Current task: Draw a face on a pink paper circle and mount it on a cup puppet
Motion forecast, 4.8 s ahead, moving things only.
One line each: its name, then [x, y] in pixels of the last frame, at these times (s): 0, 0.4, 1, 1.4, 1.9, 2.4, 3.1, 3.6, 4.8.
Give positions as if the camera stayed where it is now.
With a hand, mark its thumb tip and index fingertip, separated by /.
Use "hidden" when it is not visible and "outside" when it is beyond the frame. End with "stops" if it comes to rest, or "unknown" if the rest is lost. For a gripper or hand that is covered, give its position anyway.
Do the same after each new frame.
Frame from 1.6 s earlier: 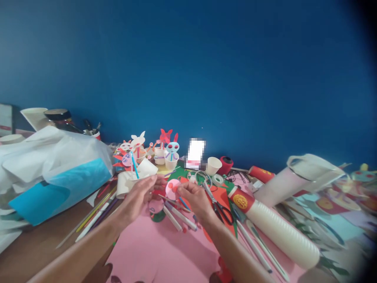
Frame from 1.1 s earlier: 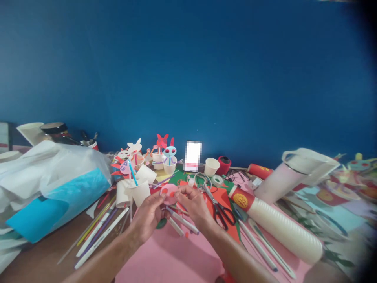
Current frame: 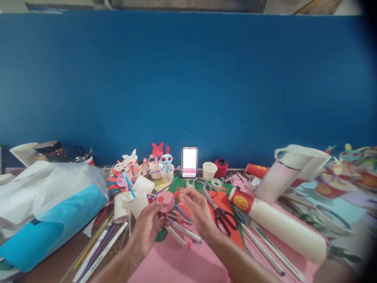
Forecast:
pink paper circle with red eyes: [166, 202] [165, 204] [164, 198] [167, 201] [158, 196] [161, 198] [161, 199] [166, 206] [167, 208]
small red paper dot: [182, 193] [173, 202] [170, 204] [169, 206] [167, 207] [169, 205] stops
left hand: [166, 200]/[167, 203] [166, 204]/[165, 196] [171, 214]/[170, 217] [173, 217]/[169, 223] [166, 204]/[164, 209] [168, 207]/[168, 209] [167, 204]/[168, 206] [172, 206]/[165, 191] [173, 208]/[176, 210]
right hand: [180, 194]/[180, 199] [176, 199]/[177, 205] [176, 214]/[174, 221] [176, 211]/[174, 217] [169, 207]/[170, 207] [172, 207]/[172, 210] [178, 198]/[178, 201] [177, 202]/[177, 206] [177, 205]/[176, 211]

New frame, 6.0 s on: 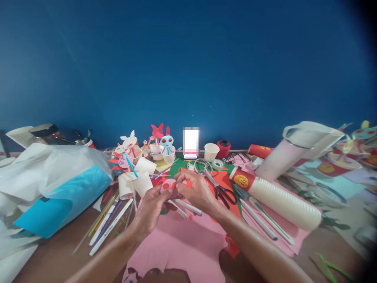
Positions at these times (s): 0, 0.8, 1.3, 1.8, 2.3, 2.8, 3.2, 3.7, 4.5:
pink paper circle with red eyes: [169, 187] [167, 187] [167, 189] [172, 186] [170, 188] [168, 190] [166, 186] [170, 186] [159, 175]
small red paper dot: [173, 186] [172, 183] [174, 183] [176, 183] [174, 183] [172, 184] [171, 184] [174, 182] [163, 171]
right hand: [180, 185]/[179, 189] [180, 182]/[176, 181] [176, 183]/[175, 187] [180, 180]/[179, 185] [177, 182]/[176, 187] [175, 185]/[174, 192] [173, 183]/[172, 185] [174, 181]/[179, 186] [187, 166]/[187, 171]

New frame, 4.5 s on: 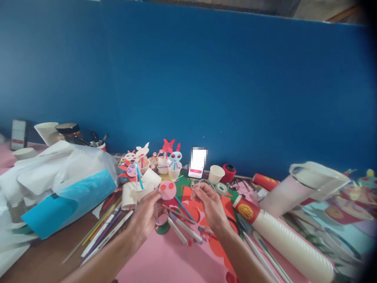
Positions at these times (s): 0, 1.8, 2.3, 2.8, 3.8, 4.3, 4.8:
pink paper circle with red eyes: [167, 189] hidden hidden [179, 198] [167, 195] [161, 194] [161, 194]
small red paper dot: [171, 186] hidden hidden [182, 194] [172, 192] [165, 191] [165, 191]

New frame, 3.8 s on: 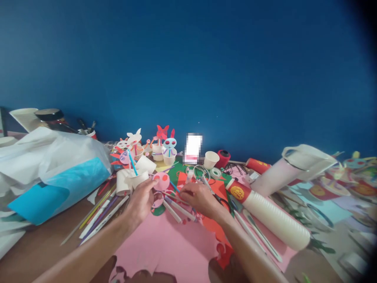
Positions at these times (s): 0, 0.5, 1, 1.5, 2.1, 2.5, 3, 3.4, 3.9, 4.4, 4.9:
pink paper circle with red eyes: [161, 181] [154, 180] [155, 180] [153, 178] [154, 179] [166, 192] [166, 194] [169, 200] [159, 201] [170, 220] [172, 214]
small red paper dot: [165, 178] [158, 177] [158, 177] [157, 176] [158, 176] [170, 191] [171, 192] [174, 199] [164, 200] [174, 219] [174, 211]
white marker with blue end: [250, 233] [250, 233] [250, 233] [250, 233] [250, 233] [243, 230] [232, 225] [224, 222] [186, 219] [188, 209] [200, 196]
white marker with pink end: [172, 211] [172, 211] [172, 211] [172, 211] [172, 211] [172, 211] [172, 211] [172, 211] [172, 211] [177, 184] [177, 186]
white marker with purple end: [181, 209] [181, 209] [181, 209] [181, 209] [181, 209] [181, 209] [181, 209] [181, 209] [183, 195] [184, 183] [183, 186]
left hand: [162, 180]/[158, 179] [154, 179]/[150, 179] [154, 179]/[149, 178] [152, 177]/[150, 178] [153, 177]/[151, 176] [166, 189]/[164, 190] [169, 192]/[168, 190] [173, 197]/[172, 193] [160, 194]/[159, 185] [169, 214]/[170, 199] [164, 215]/[171, 208]
right hand: [185, 192]/[182, 199] [174, 204]/[178, 206] [182, 202]/[181, 203] [214, 172]/[211, 174] [230, 187]/[230, 191] [236, 204]/[235, 207] [239, 213]/[242, 219] [220, 200]/[214, 190] [177, 210]/[179, 200] [191, 193]/[184, 195] [189, 195]/[183, 199]

